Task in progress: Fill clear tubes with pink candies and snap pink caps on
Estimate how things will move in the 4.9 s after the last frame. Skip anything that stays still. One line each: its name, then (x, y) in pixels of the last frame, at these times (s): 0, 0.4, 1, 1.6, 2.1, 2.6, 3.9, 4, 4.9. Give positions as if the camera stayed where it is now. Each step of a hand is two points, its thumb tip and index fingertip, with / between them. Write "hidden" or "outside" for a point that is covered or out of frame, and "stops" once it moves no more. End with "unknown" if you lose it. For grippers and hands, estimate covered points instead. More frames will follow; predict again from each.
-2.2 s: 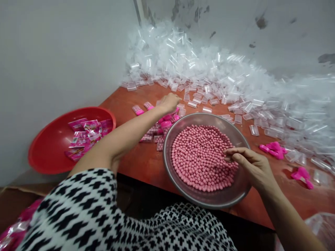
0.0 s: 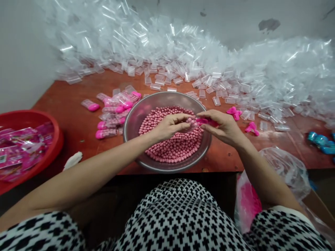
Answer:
clear plastic tube: (192, 123) (188, 118) (190, 119) (187, 115) (187, 116) (183, 115) (177, 126) (179, 129) (179, 125)
pink flip cap: (202, 121) (199, 120) (207, 112) (202, 115) (202, 114) (200, 116) (184, 125) (185, 128) (188, 122)
left hand: (194, 125)/(196, 120) (192, 120)/(194, 119) (190, 121)/(195, 119) (188, 118)/(192, 113) (186, 119)/(189, 114) (183, 118)/(185, 113) (183, 127)/(188, 124) (182, 129)/(188, 128) (184, 126)/(189, 121)
right hand: (202, 124)/(199, 117) (200, 119)/(199, 118) (204, 116)/(203, 105) (201, 119)/(200, 108) (200, 120)/(200, 109) (199, 122)/(197, 112) (186, 130)/(179, 124) (185, 132)/(179, 127) (188, 118)/(180, 125)

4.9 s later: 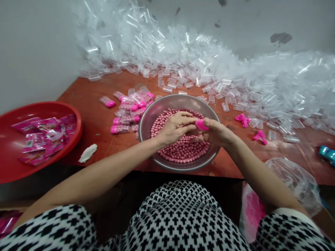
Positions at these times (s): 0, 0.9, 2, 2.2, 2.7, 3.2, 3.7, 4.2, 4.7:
clear plastic tube: (193, 126) (138, 91) hidden hidden hidden hidden hidden hidden hidden
pink flip cap: (202, 124) (145, 94) hidden hidden hidden hidden hidden hidden hidden
clear plastic tube: hidden hidden (174, 109) (180, 112) (195, 120) (198, 124) (205, 127) (198, 129) (199, 130)
pink flip cap: hidden hidden hidden hidden (242, 122) (232, 126) (210, 119) (202, 124) (205, 131)
left hand: (197, 127)/(202, 123) (135, 89)/(139, 94) (172, 106)/(171, 109) (176, 121)/(173, 126) (208, 122)/(201, 119) (209, 126)/(208, 124) (207, 131)/(209, 129) (203, 131)/(206, 133) (202, 131)/(203, 132)
right hand: (203, 120)/(194, 126) (197, 112)/(192, 114) (208, 103)/(204, 107) (229, 112)/(220, 114) (248, 124)/(248, 123) (239, 131)/(239, 130) (213, 129)/(213, 118) (205, 132)/(209, 134) (199, 132)/(194, 115)

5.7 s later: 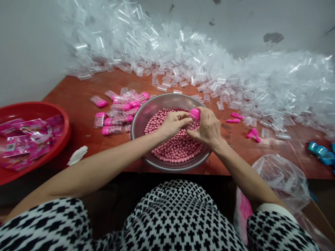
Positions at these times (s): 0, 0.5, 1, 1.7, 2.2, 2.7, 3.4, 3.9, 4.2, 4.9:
clear plastic tube: (193, 123) (192, 121) (189, 114) (165, 124) (165, 124) hidden hidden hidden hidden hidden
pink flip cap: (195, 114) (192, 110) (191, 106) (172, 126) (172, 126) hidden hidden hidden hidden hidden
clear plastic tube: hidden hidden hidden hidden (115, 81) (35, 88) (115, 122) (174, 125) (196, 126) (199, 128)
left hand: (196, 121)/(194, 120) (197, 118)/(192, 119) (185, 112)/(188, 111) (125, 92)/(130, 89) (122, 84)/(115, 86) (46, 93)/(43, 83) (120, 123)/(123, 114) (182, 134)/(180, 138) (200, 130)/(196, 128) (203, 131)/(201, 128)
right hand: (189, 126)/(195, 109) (187, 125)/(191, 104) (184, 126)/(192, 101) (181, 127)/(178, 117) (178, 128)/(176, 123) (168, 126)/(170, 124) (147, 93)/(145, 85) (217, 123)/(213, 120) (245, 125)/(241, 122) (236, 120)/(233, 121)

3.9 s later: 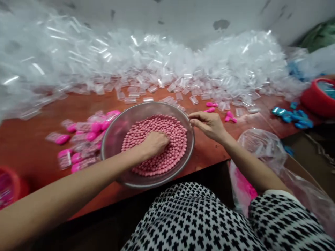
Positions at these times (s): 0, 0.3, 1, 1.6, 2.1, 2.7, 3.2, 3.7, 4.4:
clear plastic tube: (148, 138) (174, 130) (175, 132) (175, 131) (167, 138) (169, 132) (167, 134) (169, 136) (165, 131)
pink flip cap: (210, 109) (210, 109) (210, 108) (181, 116) (176, 134) (169, 120) (168, 127) (165, 124) (163, 121)
left hand: (165, 141)/(165, 146) (178, 132)/(175, 131) (178, 135)/(178, 131) (176, 134)/(178, 129) (170, 135)/(177, 132) (172, 134)/(174, 131) (169, 135)/(173, 134) (168, 133)/(171, 136) (163, 129)/(165, 128)
right hand: (191, 122)/(187, 120) (220, 112)/(216, 110) (212, 109)/(211, 111) (185, 126)/(178, 118) (181, 138)/(169, 133) (173, 131)/(171, 124) (171, 135)/(172, 134) (167, 136)/(154, 125) (160, 134)/(163, 117)

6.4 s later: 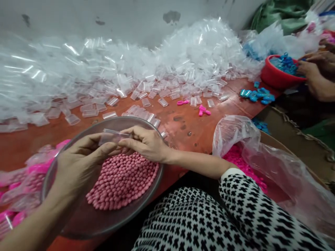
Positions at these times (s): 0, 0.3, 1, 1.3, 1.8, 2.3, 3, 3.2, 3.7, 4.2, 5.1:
clear plastic tube: (114, 138) (113, 147) (140, 139) (137, 147) (113, 155) (104, 156) (95, 162) (102, 162) (106, 162) (98, 171) (97, 174)
pink flip cap: (205, 110) (205, 110) (182, 118) (161, 125) (133, 145) (125, 145) (112, 148) (106, 161) (116, 157) (99, 167) (105, 167)
left hand: (121, 140)/(116, 136) (123, 149)/(118, 146) (143, 141)/(141, 140) (137, 150)/(139, 144) (115, 164)/(120, 150) (106, 164)/(113, 152) (99, 167)/(106, 153) (102, 168)/(110, 154) (107, 166)/(114, 156) (103, 171)/(110, 159) (100, 173)/(108, 162)
right hand: (116, 144)/(113, 135) (161, 129)/(158, 121) unknown

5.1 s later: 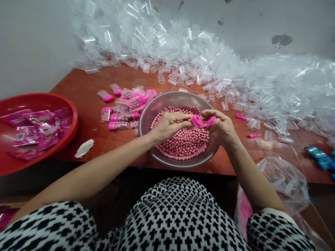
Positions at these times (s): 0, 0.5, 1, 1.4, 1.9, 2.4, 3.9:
clear plastic tube: hidden hidden (226, 105) (226, 105) (216, 103) hidden (200, 128)
pink flip cap: (254, 136) (254, 136) (254, 136) (254, 136) (254, 136) hidden (209, 130)
left hand: (195, 124)/(197, 120) (191, 124)/(196, 122) (156, 88)/(154, 76) (191, 104)/(190, 97) (219, 106)/(215, 103) unknown
right hand: (211, 121)/(202, 115) (195, 116)/(190, 120) (225, 100)/(224, 103) (222, 108)/(223, 107) (209, 111)/(205, 113) (251, 127)/(247, 124) (212, 134)/(199, 125)

